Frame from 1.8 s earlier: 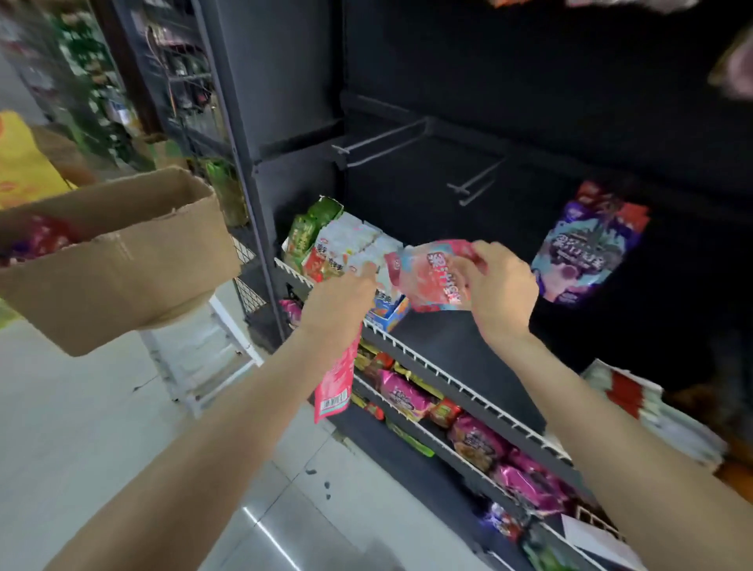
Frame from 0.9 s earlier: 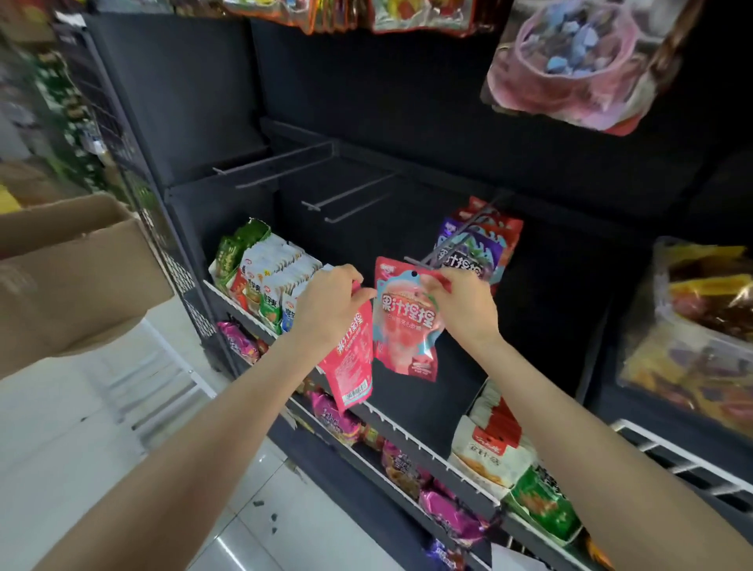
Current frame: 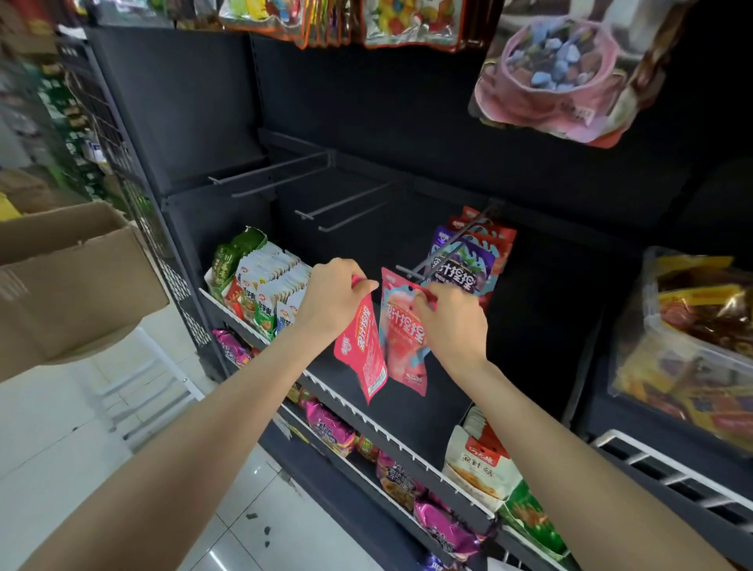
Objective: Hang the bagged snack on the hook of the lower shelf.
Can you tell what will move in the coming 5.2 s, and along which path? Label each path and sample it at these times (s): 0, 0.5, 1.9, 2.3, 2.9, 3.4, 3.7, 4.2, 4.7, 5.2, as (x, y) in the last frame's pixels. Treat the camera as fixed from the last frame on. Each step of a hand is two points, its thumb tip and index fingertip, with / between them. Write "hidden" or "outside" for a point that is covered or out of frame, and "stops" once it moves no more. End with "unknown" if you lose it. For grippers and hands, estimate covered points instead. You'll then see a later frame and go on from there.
pink candy pouch: (404, 331) (423, 312) (453, 263) hidden hidden hidden hidden hidden hidden hidden
pink candy pouch: (364, 345) (373, 339) (408, 331) (435, 304) (435, 288) (451, 287) stops
red candy pouch: hidden hidden hidden (407, 320) hidden hidden hidden hidden outside outside
left hand: (376, 275)/(363, 285) (373, 271)/(364, 282) (394, 315)/(397, 275) (414, 310)/(426, 270) (407, 283)/(414, 260) (162, 264)/(168, 260) outside outside outside outside
right hand: (422, 290)/(424, 305) (451, 274)/(449, 284) (431, 292)/(425, 310) (461, 274)/(452, 261) (451, 339)/(448, 303) (210, 277)/(210, 268) (39, 263)/(37, 262) outside outside outside

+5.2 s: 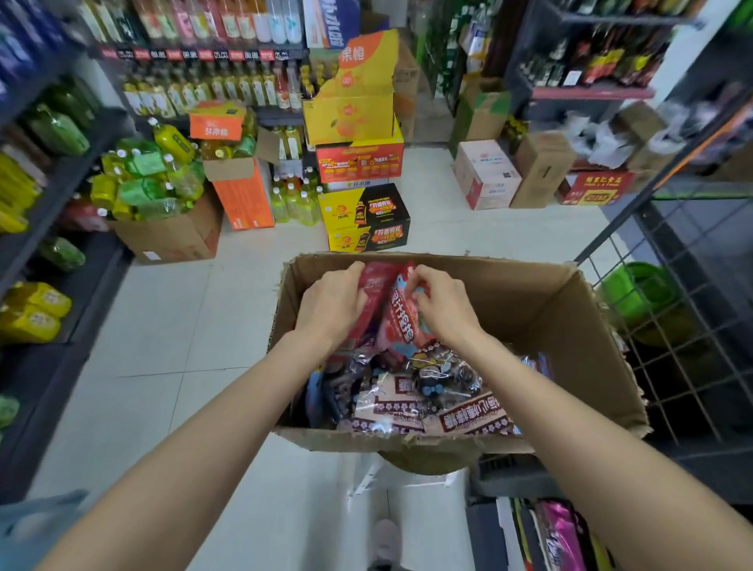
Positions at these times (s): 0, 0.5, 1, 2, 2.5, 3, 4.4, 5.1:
red candy pouch: (402, 314) (541, 495) hidden hidden hidden hidden hidden hidden
pink candy pouch: (371, 300) (462, 413) hidden hidden hidden hidden hidden hidden
left hand: (359, 282)/(357, 278) (457, 389)/(440, 383) unknown
right hand: (424, 291)/(406, 292) (575, 426)/(559, 412) unknown

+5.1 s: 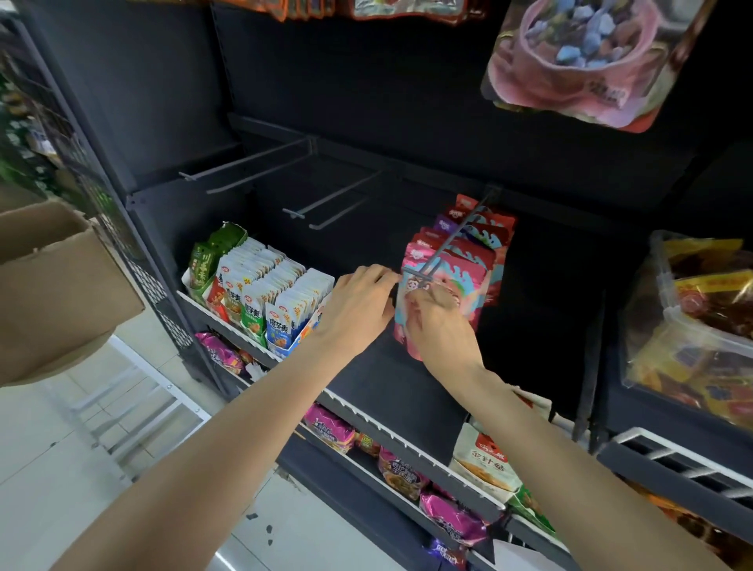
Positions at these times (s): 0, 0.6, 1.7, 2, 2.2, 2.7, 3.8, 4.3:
left hand: (391, 292)/(401, 265) (68, 270)/(77, 268) outside outside outside outside outside outside
right hand: (413, 316)/(409, 295) (106, 265)/(100, 264) outside outside outside outside outside outside

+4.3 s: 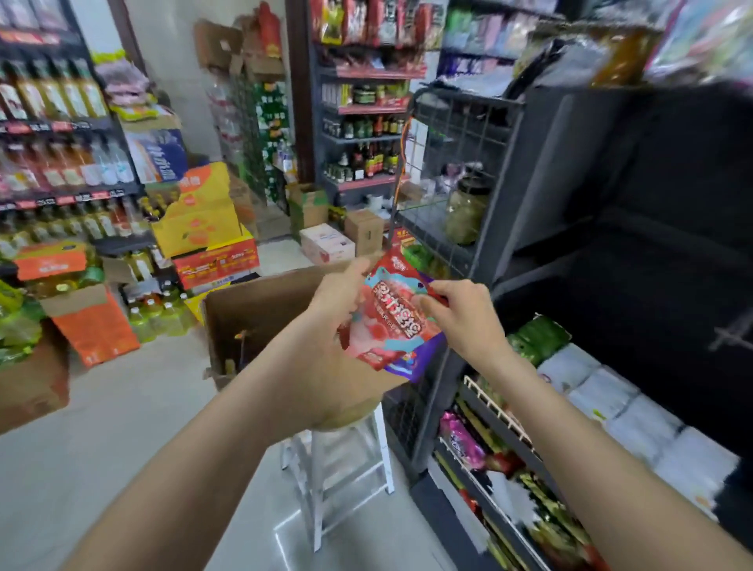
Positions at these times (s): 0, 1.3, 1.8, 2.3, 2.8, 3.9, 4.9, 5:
red candy pouch: (389, 313) outside outside outside outside outside outside outside
left hand: (369, 264)/(372, 286) outside outside outside outside outside outside outside
right hand: (416, 295)/(430, 315) outside outside outside outside outside outside outside

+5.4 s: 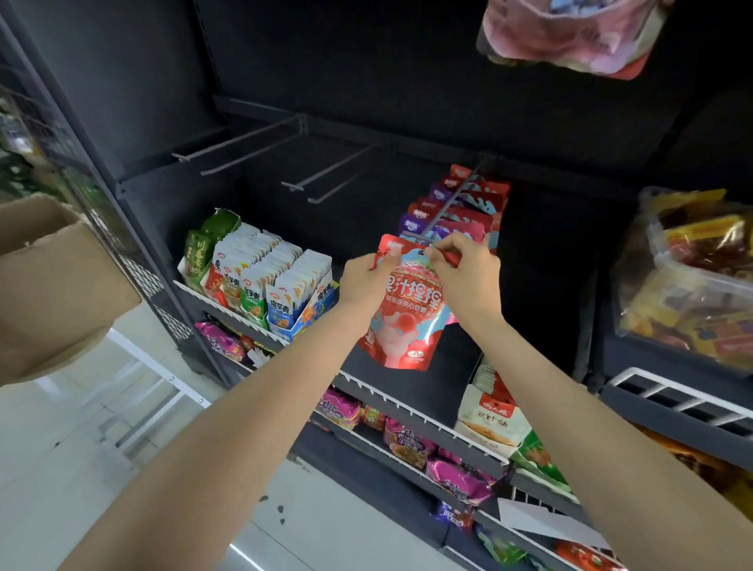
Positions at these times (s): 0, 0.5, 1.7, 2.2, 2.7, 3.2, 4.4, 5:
red candy pouch: (408, 304) (419, 289) hidden hidden hidden hidden hidden hidden
left hand: (397, 243)/(400, 268) (410, 253)/(392, 231) outside outside outside outside outside outside
right hand: (432, 245)/(431, 250) (448, 271)/(450, 244) outside outside outside outside outside outside

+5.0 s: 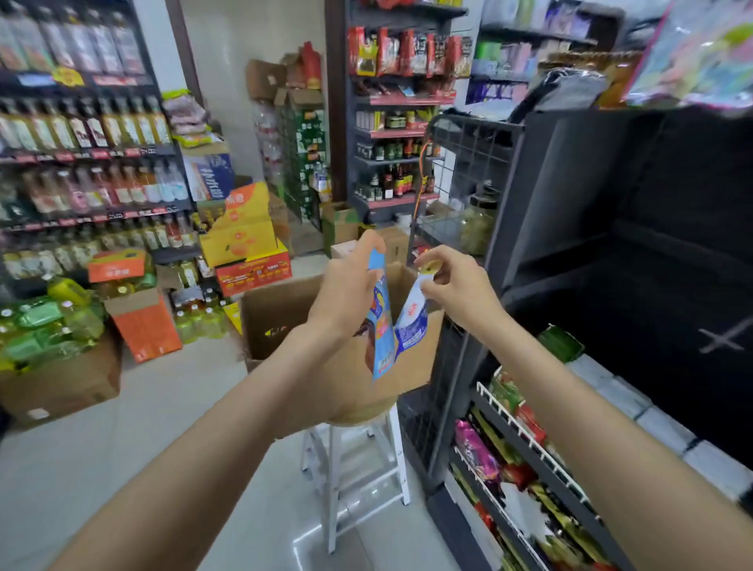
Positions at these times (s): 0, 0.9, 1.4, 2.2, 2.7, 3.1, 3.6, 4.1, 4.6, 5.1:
light blue and purple candy pouch: (412, 316) outside outside outside outside outside outside outside stops
blue and red candy pouch: (379, 318) outside outside outside outside outside outside outside outside outside
left hand: (375, 265)/(383, 253) outside outside outside outside outside outside outside outside outside
right hand: (428, 287)/(412, 272) outside outside outside outside outside outside outside outside outside

